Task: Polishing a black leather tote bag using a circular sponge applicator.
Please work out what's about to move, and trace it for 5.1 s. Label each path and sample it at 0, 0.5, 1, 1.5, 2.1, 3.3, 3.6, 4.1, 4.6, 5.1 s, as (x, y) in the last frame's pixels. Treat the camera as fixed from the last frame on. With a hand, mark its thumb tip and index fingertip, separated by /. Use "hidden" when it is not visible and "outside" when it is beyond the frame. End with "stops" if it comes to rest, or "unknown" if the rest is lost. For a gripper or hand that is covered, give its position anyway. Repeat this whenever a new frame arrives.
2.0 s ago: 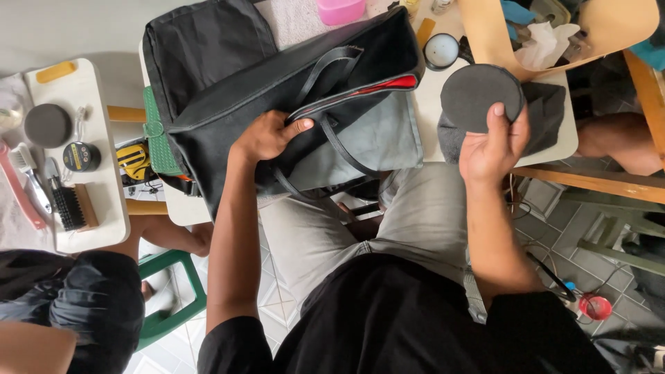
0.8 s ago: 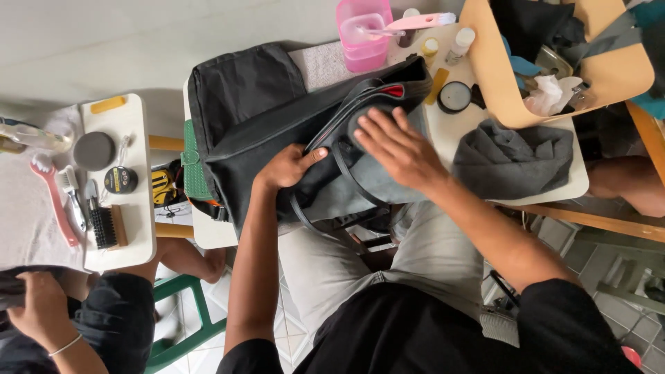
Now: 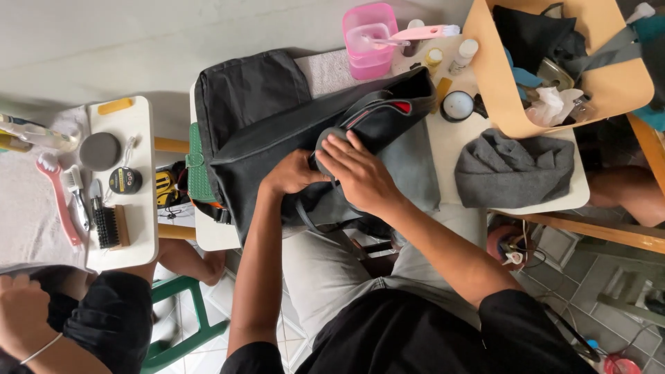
black leather tote bag: (312, 140) (313, 141) (323, 140) (335, 153) (320, 160) (317, 159) (313, 158) (311, 170) stops
round dark grey sponge applicator: (335, 148) (412, 127) (495, 151) (526, 178) (434, 180) (461, 103) (478, 104) (362, 83) (343, 107) (352, 98)
left hand: (333, 178)/(316, 178) (336, 181)/(321, 181) (336, 175)/(310, 173) (277, 157)/(205, 163) (318, 102)/(304, 106) (341, 103)/(332, 121) (341, 134)/(336, 104) (327, 120)/(333, 109) (335, 134)/(344, 114) (335, 136)/(341, 113)
right hand: (332, 163)/(317, 153) (414, 158)/(405, 128) (501, 163)/(514, 139) (548, 183)/(534, 170) (450, 177)/(444, 166) (460, 109)/(457, 89) (482, 109)/(489, 91) (358, 91)/(365, 60) (349, 113)/(329, 112) (354, 103)/(337, 99)

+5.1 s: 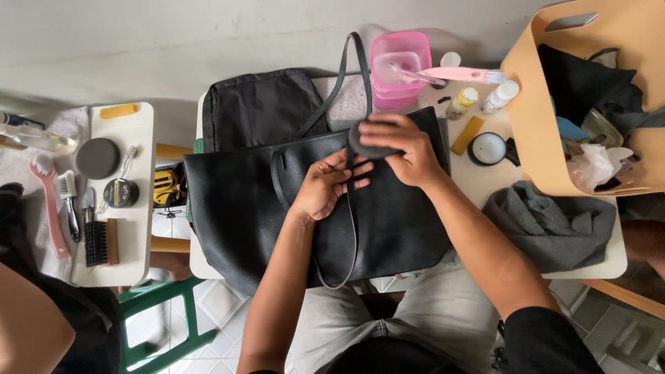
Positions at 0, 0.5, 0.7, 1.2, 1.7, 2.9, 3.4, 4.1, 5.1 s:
round dark grey sponge applicator: (374, 139) (364, 146) (367, 152) (365, 151) (374, 138) (366, 160) (370, 146) (364, 151) (364, 165)
right hand: (375, 144)/(358, 140) (376, 155)/(349, 154) (377, 159)/(353, 161) (371, 159)/(350, 162) (373, 143)/(357, 136) (372, 162)/(360, 164) (371, 149)/(352, 142) (368, 156)/(350, 155) (374, 176)/(353, 181)

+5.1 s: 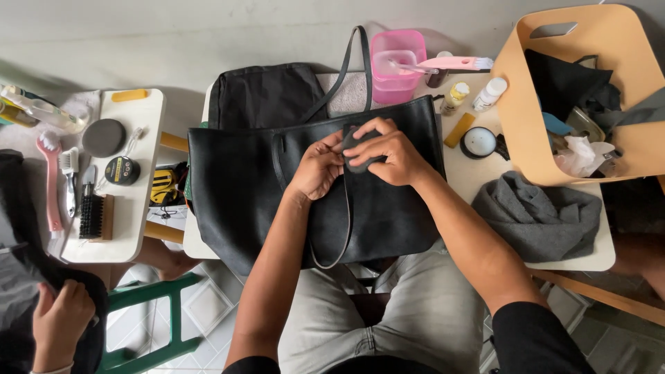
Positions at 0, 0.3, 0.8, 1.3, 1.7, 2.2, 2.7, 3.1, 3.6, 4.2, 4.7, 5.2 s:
round dark grey sponge applicator: (361, 149) (362, 150) (478, 145) (421, 138) (378, 129) (368, 137) (371, 147) (371, 148) (373, 158) (385, 133) (365, 172) (379, 151)
left hand: (342, 161)/(353, 133) (341, 161)/(352, 130) (351, 159)/(362, 136) (352, 154)/(357, 133) (353, 155)/(356, 147) (352, 155)/(356, 141) (352, 162)/(358, 145) (352, 161)/(358, 144) (351, 158)/(354, 142) (352, 158)/(352, 141) (350, 157)/(350, 138) (351, 151)/(351, 133)
right hand: (370, 160)/(350, 163) (364, 162)/(350, 166) (475, 161)/(466, 135) (422, 141)/(412, 127) (387, 137)/(369, 123) (380, 143)/(356, 135) (371, 161)/(356, 159) (378, 160)/(359, 160) (382, 165)/(366, 164) (386, 138)/(375, 126) (375, 182)/(356, 185) (386, 165)/(364, 153)

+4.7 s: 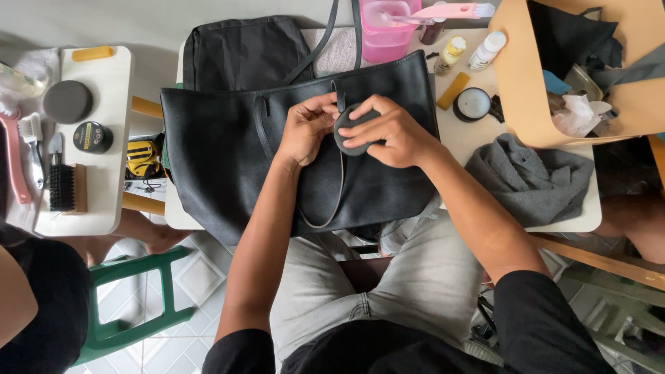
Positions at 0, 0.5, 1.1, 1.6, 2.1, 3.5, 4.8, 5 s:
round dark grey sponge applicator: (356, 130) (371, 105) (388, 164) (484, 101) (421, 155) (366, 173) (482, 127) (477, 113)
left hand: (340, 115)/(340, 95) (341, 109)/(341, 89) (339, 110)/(340, 89) (339, 112)/(341, 86) (356, 191)/(347, 174) (350, 192)/(358, 175) (355, 200)/(350, 175) (364, 235)/(349, 189)
right hand: (366, 141)/(347, 144) (378, 121)/(355, 107) (398, 182)/(382, 166) (484, 112)/(482, 86) (423, 161)/(419, 144) (374, 181)/(348, 183) (483, 139)/(482, 120) (475, 132)/(464, 108)

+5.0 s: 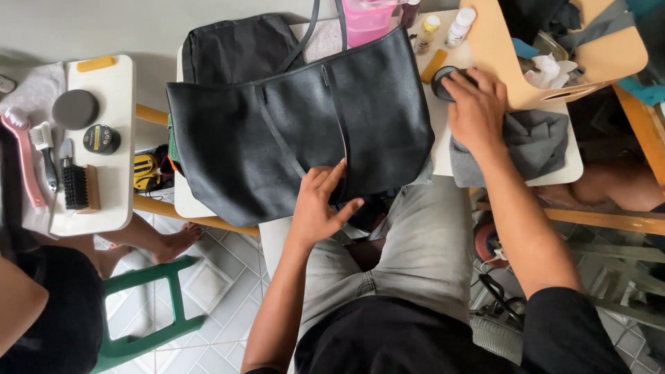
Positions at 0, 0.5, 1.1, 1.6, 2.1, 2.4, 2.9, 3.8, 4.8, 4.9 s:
round dark grey sponge applicator: (455, 83) (405, 139) (355, 198) (360, 199) (394, 196) (470, 76) (448, 117) (340, 183) (452, 78) (453, 85)
left hand: (362, 201)/(344, 160) (340, 181)/(341, 159) (323, 182)/(339, 162) (329, 185)/(335, 161) (343, 199)/(333, 158) (311, 199)/(318, 162) (310, 154)/(312, 138) (313, 161)/(318, 135) (329, 187)/(329, 158) (321, 182)/(319, 162)
right hand: (456, 101)/(443, 80) (411, 153)/(397, 139) (357, 212)/(341, 212) (370, 206)/(349, 206) (409, 212)/(392, 204) (481, 83)/(469, 66) (451, 126)/(447, 106) (346, 200)/(339, 201) (468, 93)/(450, 70) (450, 102)/(438, 83)

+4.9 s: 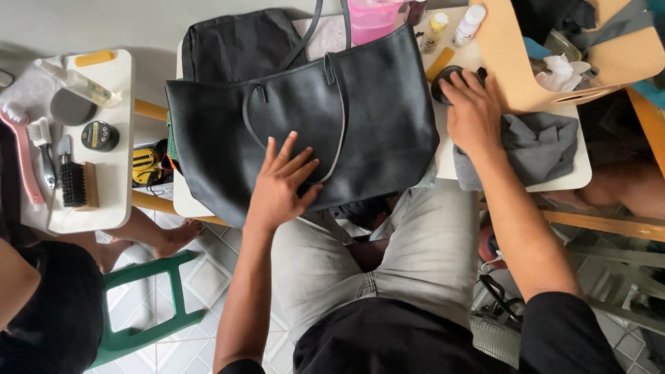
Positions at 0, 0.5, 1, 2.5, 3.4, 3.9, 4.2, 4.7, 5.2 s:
round dark grey sponge applicator: (457, 84) (458, 80) (448, 73) (319, 50) (467, 89) (292, 192) (333, 182) (296, 202) (328, 172)
left hand: (320, 183)/(318, 162) (269, 105)/(280, 114) (256, 64)/(269, 69) (290, 78)/(298, 92) (227, 73)/(243, 63) stops
right hand: (454, 102)/(442, 81) (470, 89)/(459, 69) (451, 80)/(441, 67) (338, 63)/(310, 48) (468, 91)/(473, 71) (290, 214)/(271, 200) (343, 193)/(322, 185) (299, 215)/(279, 212) (325, 174)/(313, 176)

